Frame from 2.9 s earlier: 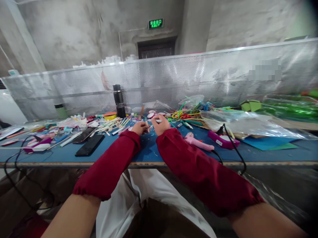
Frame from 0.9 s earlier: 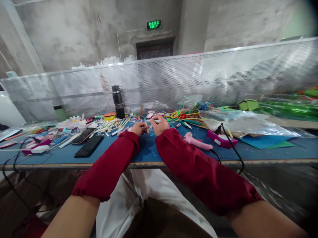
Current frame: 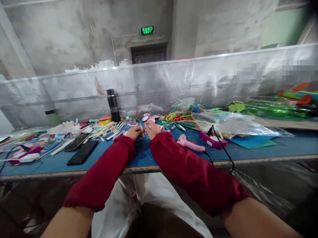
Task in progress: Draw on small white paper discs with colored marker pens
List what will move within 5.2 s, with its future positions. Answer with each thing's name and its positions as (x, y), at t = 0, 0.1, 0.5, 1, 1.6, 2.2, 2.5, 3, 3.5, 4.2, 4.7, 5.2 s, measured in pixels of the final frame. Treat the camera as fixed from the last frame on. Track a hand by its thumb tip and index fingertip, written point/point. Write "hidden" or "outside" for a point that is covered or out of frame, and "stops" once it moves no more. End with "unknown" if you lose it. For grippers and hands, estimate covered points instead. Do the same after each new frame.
light gray marker pen: (149, 127) (149, 127) (148, 127) (151, 128) (150, 127) (153, 128) (153, 126) (158, 122) (155, 125) (157, 124) (156, 123) (154, 126)
left hand: (147, 130)/(142, 134) (148, 131)/(142, 134) (146, 131)/(143, 133) (146, 131)/(149, 132) (147, 127)/(150, 129) (149, 127)/(151, 131) (149, 127)/(151, 130) (151, 128)/(150, 133) (151, 128)/(151, 133) (151, 129)/(149, 133) (147, 130)/(145, 130) (150, 131)/(148, 130)

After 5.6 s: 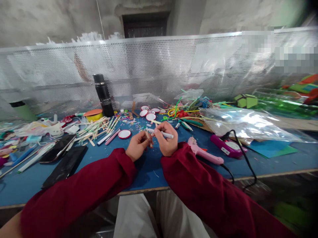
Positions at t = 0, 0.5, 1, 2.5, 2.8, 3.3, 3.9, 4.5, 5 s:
light gray marker pen: (161, 133) (163, 133) (169, 129) (177, 135) (176, 134) (173, 134) stops
wooden craft stick: (148, 136) (149, 135) hidden (163, 134) stops
left hand: (156, 138)/(150, 140) (156, 136)/(152, 138) (170, 135)/(164, 137) stops
right hand: (155, 129)/(156, 133) (158, 127)/(158, 131) (165, 124)/(164, 127) (171, 130)/(171, 133) (171, 130)/(171, 133) (168, 130)/(168, 134) stops

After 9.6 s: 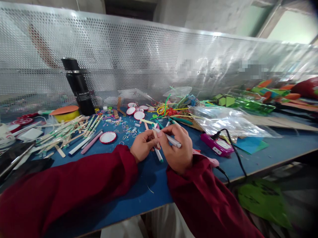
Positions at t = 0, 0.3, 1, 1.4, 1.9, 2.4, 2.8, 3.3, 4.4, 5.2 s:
light gray marker pen: (168, 138) (168, 138) (181, 134) (172, 146) (168, 146) stops
wooden craft stick: (156, 136) (156, 136) (150, 131) (146, 129) (147, 128) (147, 129) (147, 130) (146, 128) (149, 129) (149, 130)
pink marker pen: (158, 128) (158, 128) (158, 128) (158, 128) (158, 128) (158, 128) (158, 128) (158, 128) (165, 129) (183, 130)
left hand: (164, 139)/(159, 140) (165, 140)/(160, 140) (156, 129)/(154, 133) (151, 128)/(151, 130) (152, 128)/(153, 130) (152, 128)/(152, 130) (152, 128)/(152, 130) (152, 127)/(151, 130) (156, 130)/(155, 132) (157, 129)/(154, 132)
right hand: (162, 132)/(162, 136) (163, 132)/(163, 135) (174, 131)/(172, 126) (167, 150)/(166, 143) (164, 149)/(165, 145) (164, 150)/(164, 148) (169, 146)/(166, 146) (166, 127)/(163, 133) (165, 127)/(157, 122) (178, 129)/(175, 123)

